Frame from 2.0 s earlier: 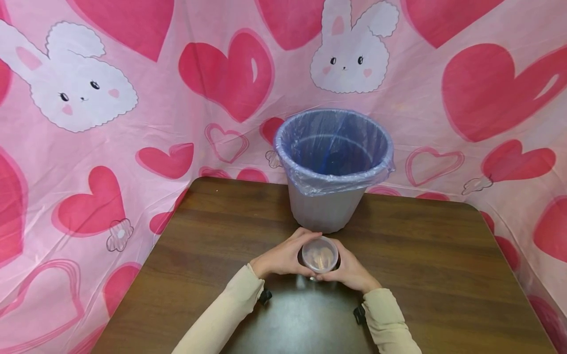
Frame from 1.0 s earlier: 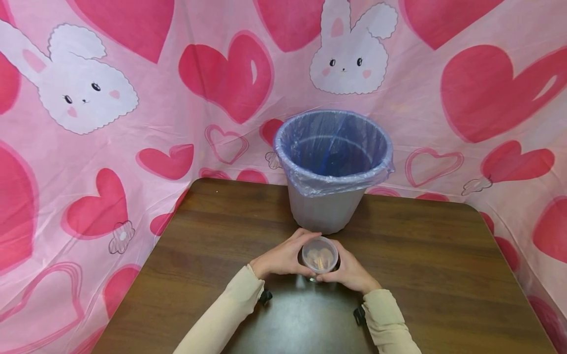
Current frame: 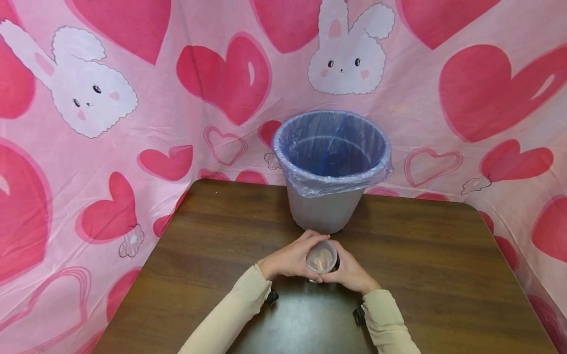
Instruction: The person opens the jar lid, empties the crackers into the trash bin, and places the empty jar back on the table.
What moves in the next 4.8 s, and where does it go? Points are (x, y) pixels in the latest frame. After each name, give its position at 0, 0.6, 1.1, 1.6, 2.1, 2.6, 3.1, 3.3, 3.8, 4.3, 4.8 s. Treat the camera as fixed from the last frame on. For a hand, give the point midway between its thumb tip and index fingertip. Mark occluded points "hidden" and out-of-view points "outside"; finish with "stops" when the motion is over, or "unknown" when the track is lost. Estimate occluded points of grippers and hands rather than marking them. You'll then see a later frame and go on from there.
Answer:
left hand: (327, 262) (323, 261) (318, 259) (316, 258) (316, 257) (320, 258) (324, 260) (325, 260) (326, 260) (325, 261) (320, 260)

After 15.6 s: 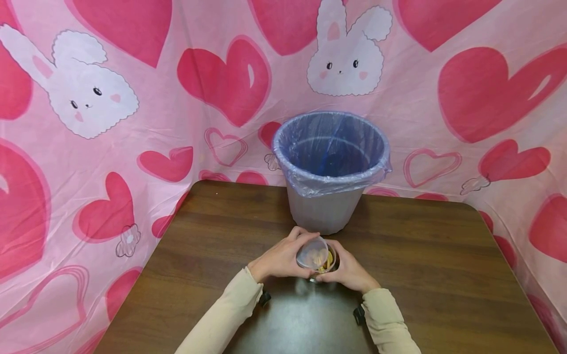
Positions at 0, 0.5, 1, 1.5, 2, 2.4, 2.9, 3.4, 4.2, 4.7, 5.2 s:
round translucent plastic jar lid: (312, 252) (310, 253) (308, 252) (306, 251) (304, 250) (303, 249) (300, 247) (297, 245) (292, 243) (289, 243) (286, 242)

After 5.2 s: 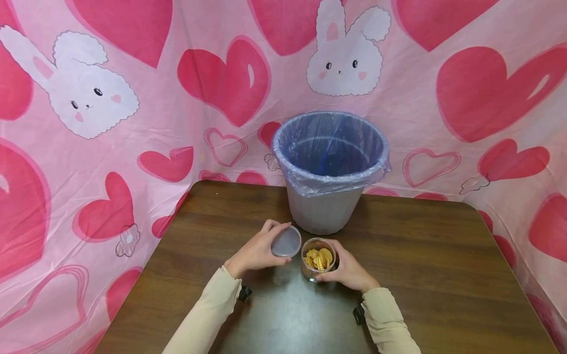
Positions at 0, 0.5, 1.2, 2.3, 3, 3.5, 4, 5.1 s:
round translucent plastic jar lid: (285, 242) (283, 242) (277, 241) (265, 242) (260, 241) (259, 242) (257, 243) (254, 246)
left hand: (290, 245) (287, 244) (282, 244) (270, 245) (265, 244) (262, 244) (260, 246) (255, 249)

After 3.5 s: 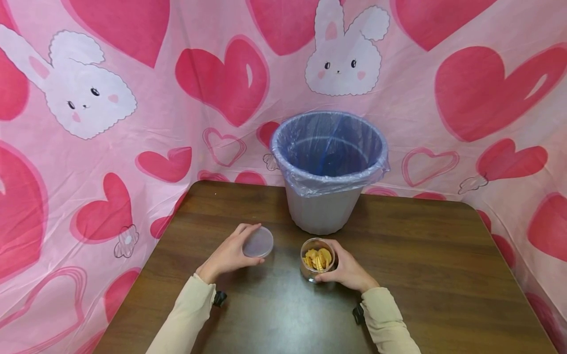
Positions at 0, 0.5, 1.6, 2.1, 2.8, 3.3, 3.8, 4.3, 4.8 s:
round translucent plastic jar lid: (258, 242) (256, 243) (253, 246) (252, 248) (253, 251) (252, 251) stops
left hand: (261, 245) (259, 246) (254, 249) (254, 250) (254, 253) (253, 254) stops

